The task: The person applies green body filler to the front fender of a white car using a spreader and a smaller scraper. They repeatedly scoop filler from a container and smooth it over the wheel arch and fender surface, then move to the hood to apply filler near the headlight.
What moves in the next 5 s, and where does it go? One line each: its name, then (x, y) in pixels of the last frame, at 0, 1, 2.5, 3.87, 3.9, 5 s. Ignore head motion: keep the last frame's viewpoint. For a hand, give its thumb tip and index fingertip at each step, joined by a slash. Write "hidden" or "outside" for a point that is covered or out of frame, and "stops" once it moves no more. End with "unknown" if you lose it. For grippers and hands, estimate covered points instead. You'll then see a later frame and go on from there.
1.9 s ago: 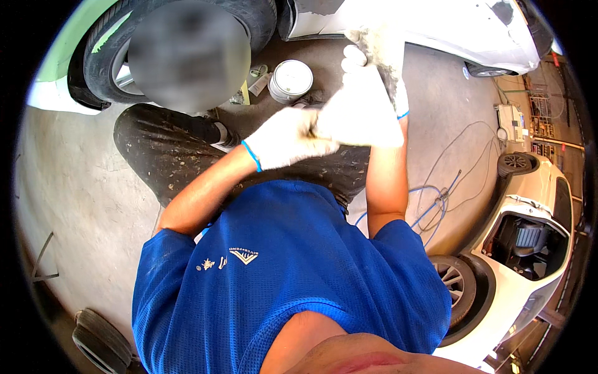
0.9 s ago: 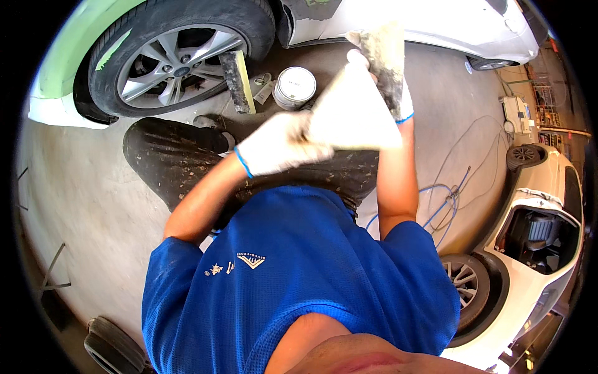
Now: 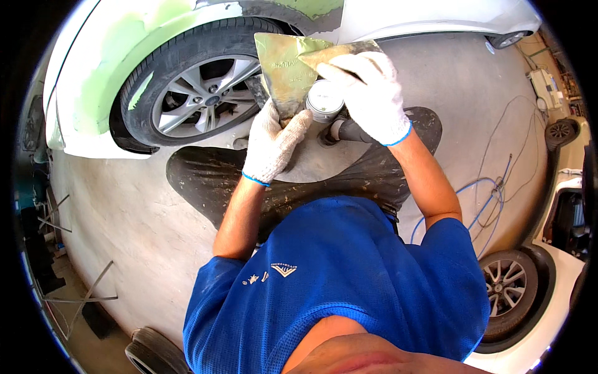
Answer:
wide triangular putty knife: (286, 71) (323, 103) (365, 82) (375, 93) stops
flat rectangular filler spreader: (338, 54) (454, 61) outside hidden hidden outside
left hand: (309, 116)/(301, 98) (332, 134)/(325, 129) (377, 96)/(373, 93) (387, 106)/(383, 101) stops
right hand: (340, 85)/(323, 69) (467, 66)/(468, 58) outside outside outside outside

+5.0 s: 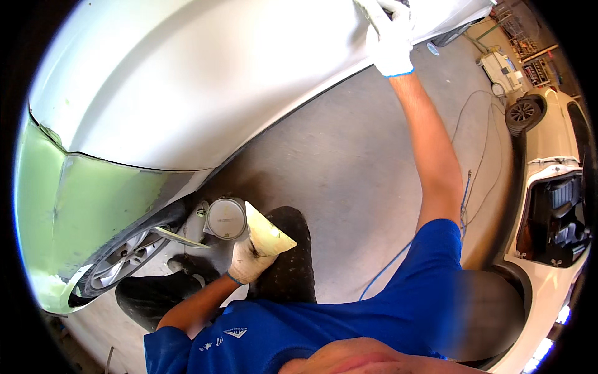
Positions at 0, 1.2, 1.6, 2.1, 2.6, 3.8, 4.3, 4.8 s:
wide triangular putty knife: (265, 237) (218, 260) (151, 323) (131, 329) (163, 306) (85, 324) hidden hidden
flat rectangular filler spreader: (370, 13) (248, 269) (159, 341) (155, 310) (210, 259) outside outside (95, 356)
left hand: (276, 252)/(274, 241) (232, 292)/(221, 271) (184, 345)/(170, 326) (148, 344)/(141, 336) (158, 324)/(155, 311) (89, 339)/(85, 330) unknown
right hand: (380, 15)/outside (256, 278)/(241, 262) (182, 343)/(156, 346) (158, 310)/(144, 303) (208, 255)/(202, 255) outside outside (97, 358)/(98, 352)

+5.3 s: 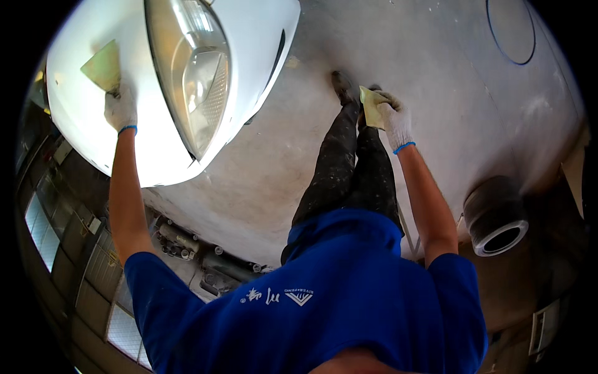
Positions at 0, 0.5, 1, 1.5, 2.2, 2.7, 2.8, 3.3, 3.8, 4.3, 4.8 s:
wide triangular putty knife: (105, 69) (87, 36) (63, 57) (57, 66) stops
flat rectangular filler spreader: (372, 108) (336, 37) outside outside (277, 10) outside outside outside outside outside (277, 10)
left hand: (124, 80)/(121, 88) (105, 47)/(104, 62) (84, 64)/(87, 72) (81, 71)/(83, 80) (81, 72)/(83, 79) (82, 69)/(82, 77) (81, 71)/(82, 80) (80, 73)/(82, 80) (82, 70)/(83, 79) (81, 73)/(81, 84) (83, 69)/(84, 78)
right hand: (381, 105)/(374, 93) (347, 43)/(336, 31) outside outside (274, 24)/(264, 11) outside (270, 10)/outside outside (271, 0)/outside outside (263, 24)/(251, 16)

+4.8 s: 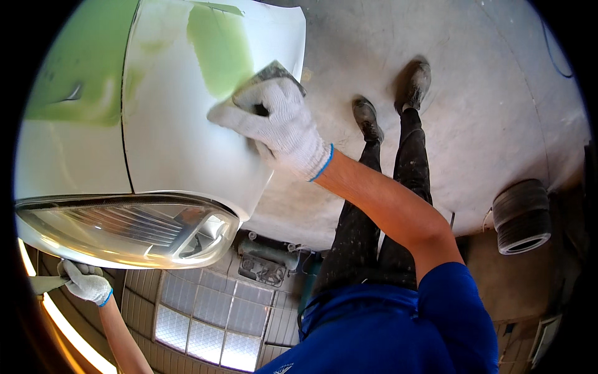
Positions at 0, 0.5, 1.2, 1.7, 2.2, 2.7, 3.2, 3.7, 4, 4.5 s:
flat rectangular filler spreader: (264, 82) (215, 29) (215, 16) (260, 64) (216, 16) (267, 92) (220, 25) (255, 46) (208, 33) (271, 86)
right hand: (248, 122)/(218, 123) (232, 43)/(191, 38) (229, 28)/(192, 21) (243, 111)/(214, 108) (232, 33)/(191, 26) (271, 125)/(242, 123) (228, 44)/(196, 37) (258, 65)/(226, 52) (218, 52)/(184, 44) (269, 126)/(240, 119)

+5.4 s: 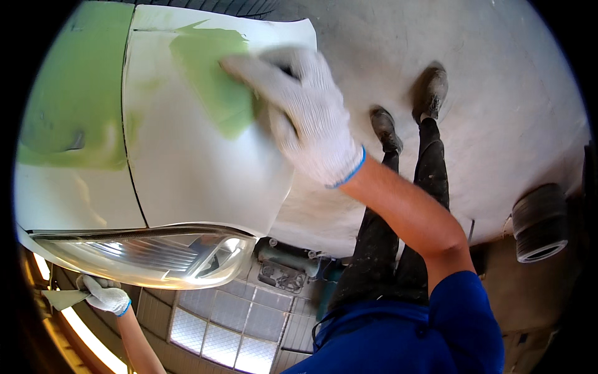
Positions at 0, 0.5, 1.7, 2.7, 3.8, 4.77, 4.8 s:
flat rectangular filler spreader: (257, 71) (262, 111) (274, 97) (261, 55) (211, 56) (274, 117) (279, 121)
right hand: (270, 99)/(232, 75) (252, 154)/(217, 147) (284, 114)/(247, 101) (280, 70)/(239, 53) (215, 73)/(196, 48) (260, 159)/(233, 150) (264, 166)/(239, 158)

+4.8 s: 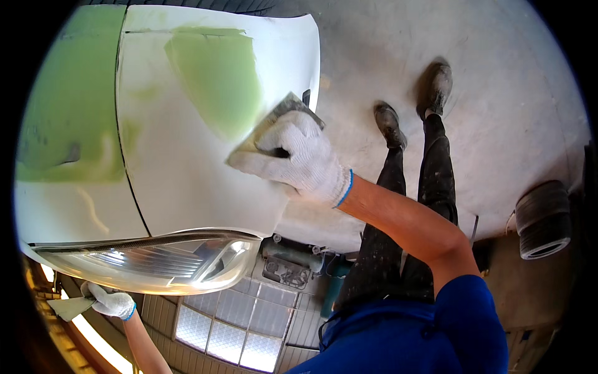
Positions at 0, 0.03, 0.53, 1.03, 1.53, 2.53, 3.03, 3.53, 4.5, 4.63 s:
flat rectangular filler spreader: (276, 120) (281, 124) (225, 51) (256, 44) (210, 58) (219, 76) (303, 105) (241, 48) (242, 94) (266, 108)
right hand: (262, 164)/(235, 156) (267, 171)/(241, 164) (229, 80)/(202, 47) (270, 60)/(236, 29) (218, 63)/(190, 46) (225, 93)/(196, 77) (318, 128)/(286, 99) (253, 64)/(228, 31) (243, 127)/(210, 118) (257, 154)/(229, 150)

